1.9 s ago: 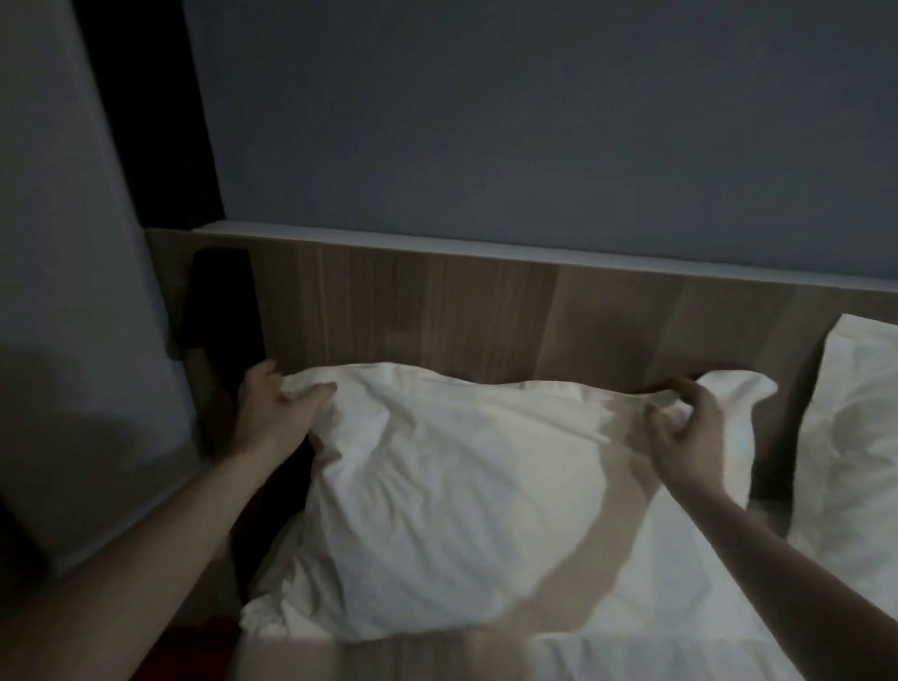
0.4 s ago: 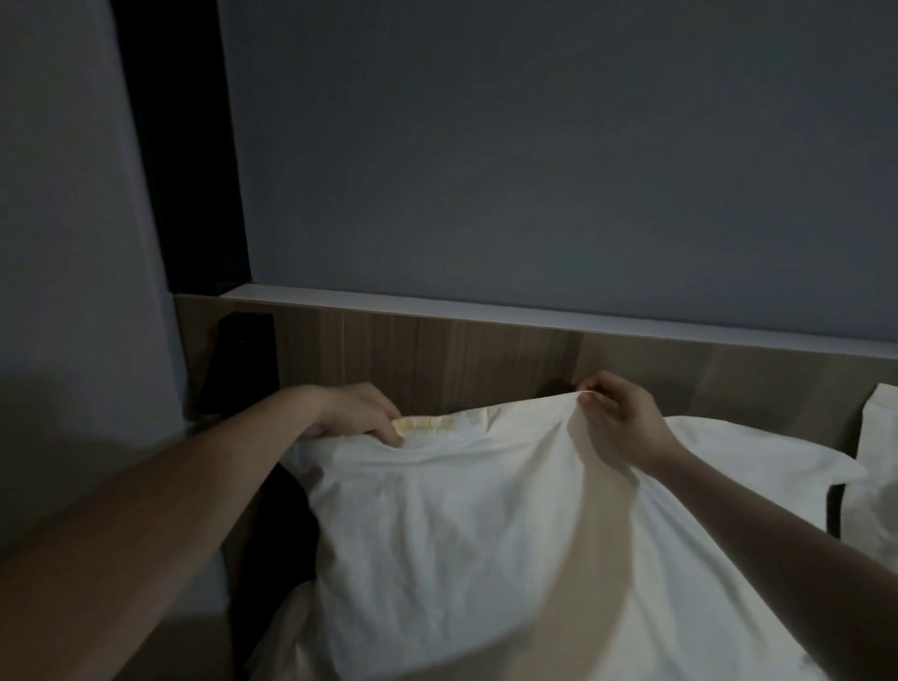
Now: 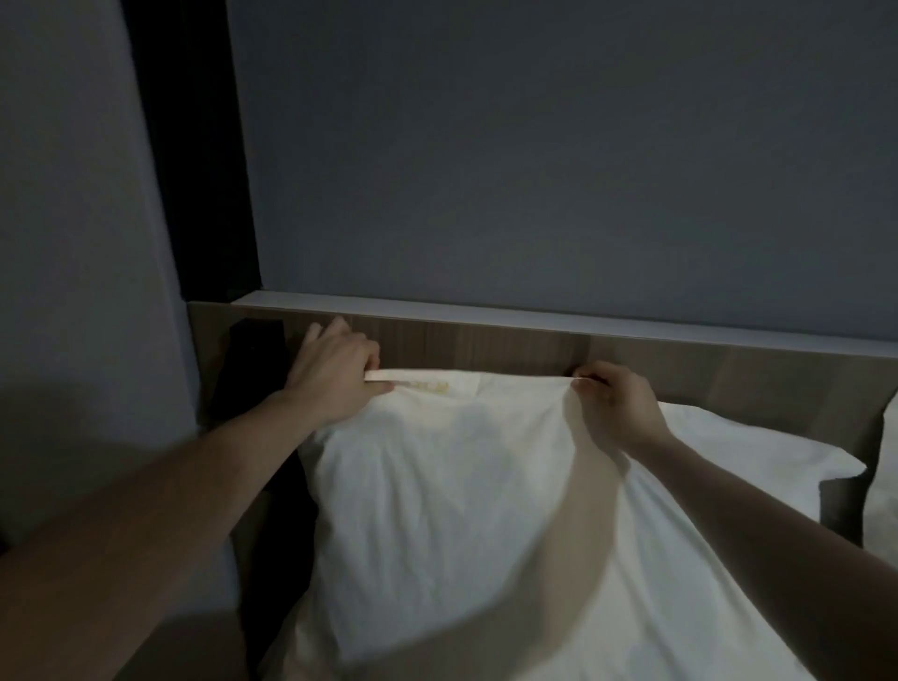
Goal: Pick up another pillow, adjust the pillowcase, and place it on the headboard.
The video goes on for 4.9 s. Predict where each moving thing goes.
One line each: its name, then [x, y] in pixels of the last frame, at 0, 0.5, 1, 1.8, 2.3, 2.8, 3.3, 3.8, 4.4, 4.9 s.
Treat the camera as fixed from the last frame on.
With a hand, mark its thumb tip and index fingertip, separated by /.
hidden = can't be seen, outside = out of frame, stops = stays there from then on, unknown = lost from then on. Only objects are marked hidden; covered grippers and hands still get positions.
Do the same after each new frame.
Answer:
white pillow with gold lettering: [533, 541] [538, 543] [530, 541] [530, 531] [534, 532] [533, 526] [536, 529] [530, 546] [548, 550] [554, 556]
left hand: [394, 381]/[370, 375] [373, 360]/[355, 343] [519, 421]/[518, 380] [519, 375]/[507, 388] [517, 375]/[507, 387] [520, 373]/[507, 379] [517, 404]/[502, 394] [326, 505]/[327, 527] [351, 525]/[340, 521] [349, 530]/[342, 541]
right hand: [582, 381]/[573, 387] [584, 391]/[582, 389] [761, 477]/[779, 447] [787, 422]/[779, 424] [771, 425]/[770, 426] [792, 401]/[777, 390] [774, 437]/[822, 425] [799, 559]/[771, 585] [817, 573]/[797, 571] [809, 581]/[798, 608]

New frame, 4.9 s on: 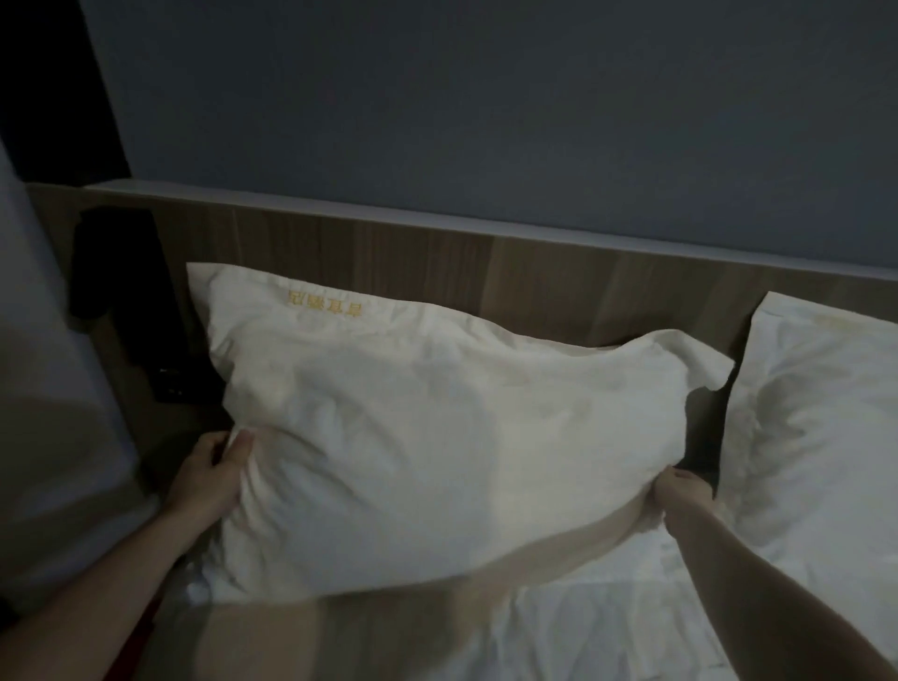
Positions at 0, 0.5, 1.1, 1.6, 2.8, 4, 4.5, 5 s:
white pillow with gold lettering: [456, 449] [470, 452] [450, 453] [449, 444] [451, 434] [448, 446] [435, 454] [441, 448]
left hand: [249, 432]/[245, 445] [273, 472]/[274, 487] [368, 357]/[359, 323] [409, 309]/[403, 317] [417, 299]/[410, 310] [296, 445]/[280, 450] [283, 449]/[265, 472] [431, 483]/[413, 420]
right hand: [672, 460]/[663, 483] [669, 486]/[658, 487] [645, 369]/[658, 346] [672, 315]/[659, 326] [654, 314]/[716, 295] [669, 470]/[662, 495] [664, 499]/[648, 509] [699, 563]/[706, 558]

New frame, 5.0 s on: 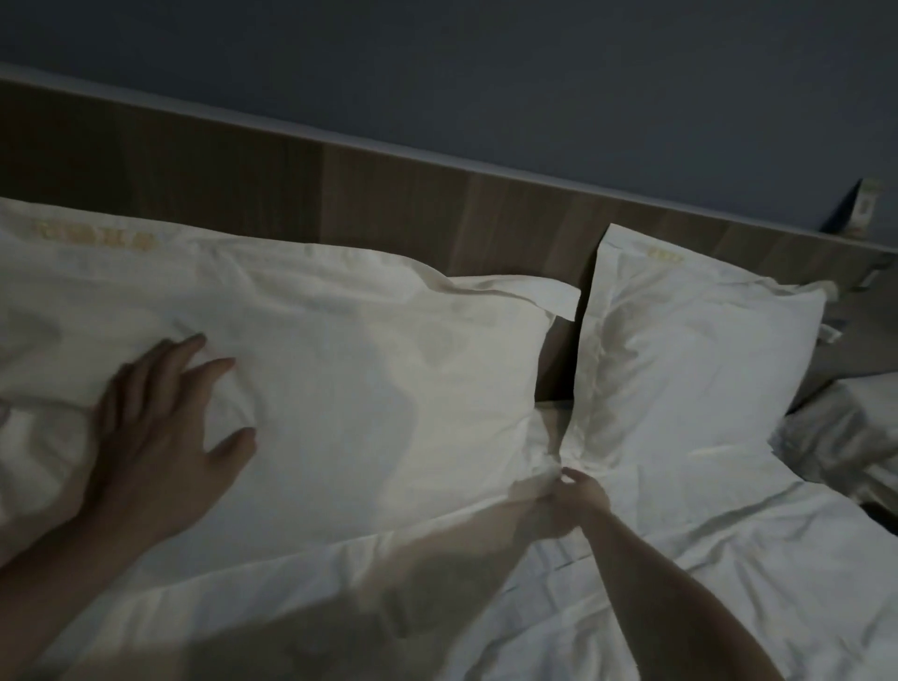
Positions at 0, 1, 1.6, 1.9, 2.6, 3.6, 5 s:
white pillow with gold lettering: [288, 400] [310, 398] [303, 413] [299, 426] [289, 415] [325, 409] [337, 420]
left hand: [251, 437]/[229, 367] [31, 508]/[1, 496] outside outside [75, 228]/[61, 237] [80, 226]/outside outside
right hand: [555, 480]/[562, 475] [501, 442]/[491, 447] [514, 453]/[505, 442] [502, 311]/[536, 285] [470, 269]/[468, 271] [466, 240]/[550, 220] outside

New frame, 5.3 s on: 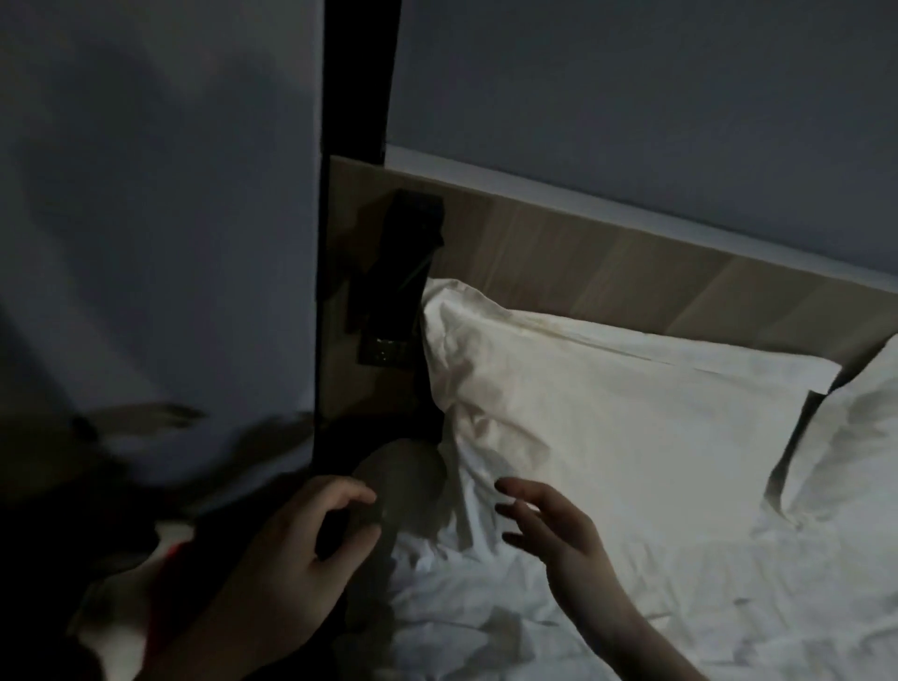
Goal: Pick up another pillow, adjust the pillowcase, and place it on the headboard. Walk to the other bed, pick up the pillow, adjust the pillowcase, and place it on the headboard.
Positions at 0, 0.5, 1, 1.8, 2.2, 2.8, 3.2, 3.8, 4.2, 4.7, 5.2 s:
left hand: [378, 532]/[377, 509] [293, 558]/[325, 537] unknown
right hand: [508, 503]/[499, 489] [636, 592]/[608, 544] unknown

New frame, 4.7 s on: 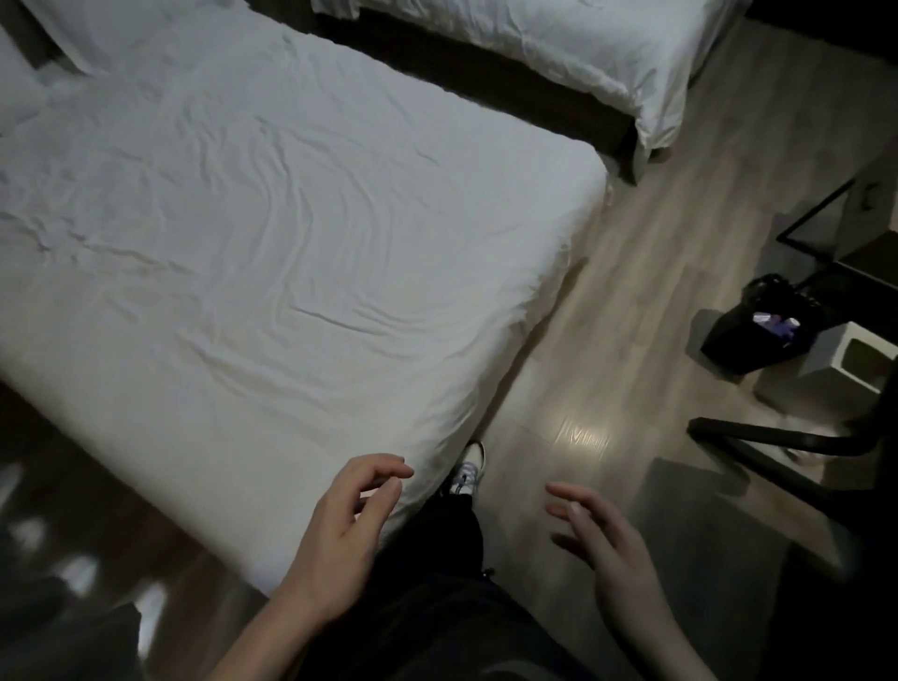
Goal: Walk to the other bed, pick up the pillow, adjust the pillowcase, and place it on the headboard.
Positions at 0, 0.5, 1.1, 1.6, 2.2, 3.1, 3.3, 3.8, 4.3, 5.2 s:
left hand: [397, 478]/[414, 475] [527, 221]/[542, 220] [685, 73]/[686, 84] outside outside outside outside outside outside outside
right hand: [568, 502]/[546, 493] [675, 233]/[653, 234] [789, 93]/[774, 89] outside outside outside outside outside outside outside

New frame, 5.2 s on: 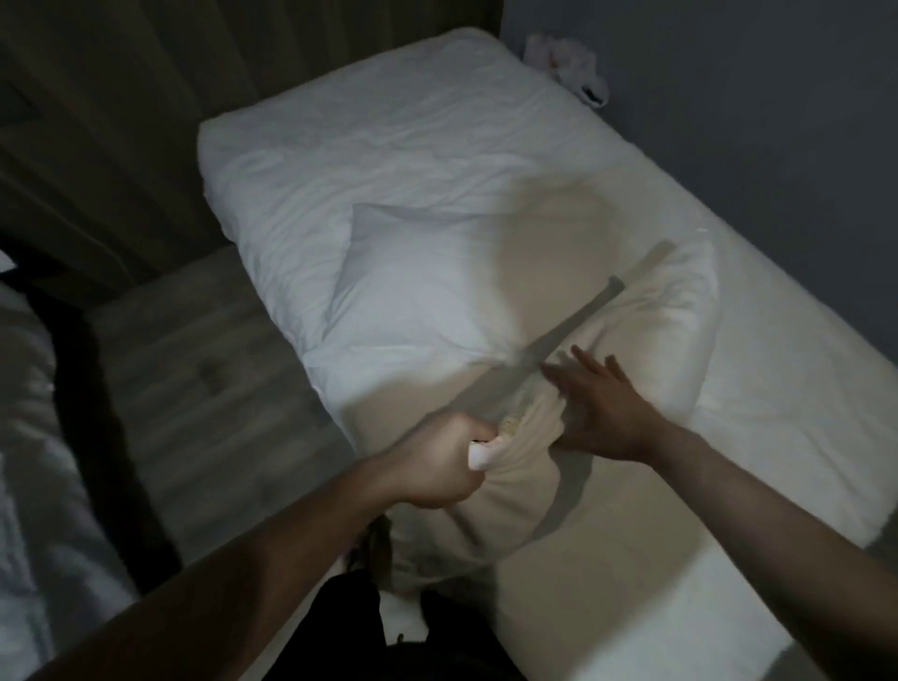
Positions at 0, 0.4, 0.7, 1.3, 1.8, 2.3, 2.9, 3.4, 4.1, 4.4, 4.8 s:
white pillow with gold lettering: [582, 400] [561, 423] [544, 421] [380, 393] [228, 282] [137, 202] [95, 104] [185, 64] [261, 71] [262, 65] [268, 61]
left hand: [472, 467]/[471, 466] [389, 505]/[371, 498] [379, 466]/[354, 476] [64, 371]/[5, 399] outside outside outside outside [142, 2]/[131, 2] [178, 64]/[162, 79] [170, 50]/[175, 70]
right hand: [549, 445]/[542, 374] [463, 493]/[466, 471] [482, 457]/[501, 412] [322, 359]/[374, 364] [49, 195]/[73, 206] [148, 103]/[185, 112] outside/[195, 18] outside outside outside outside/[352, 0]

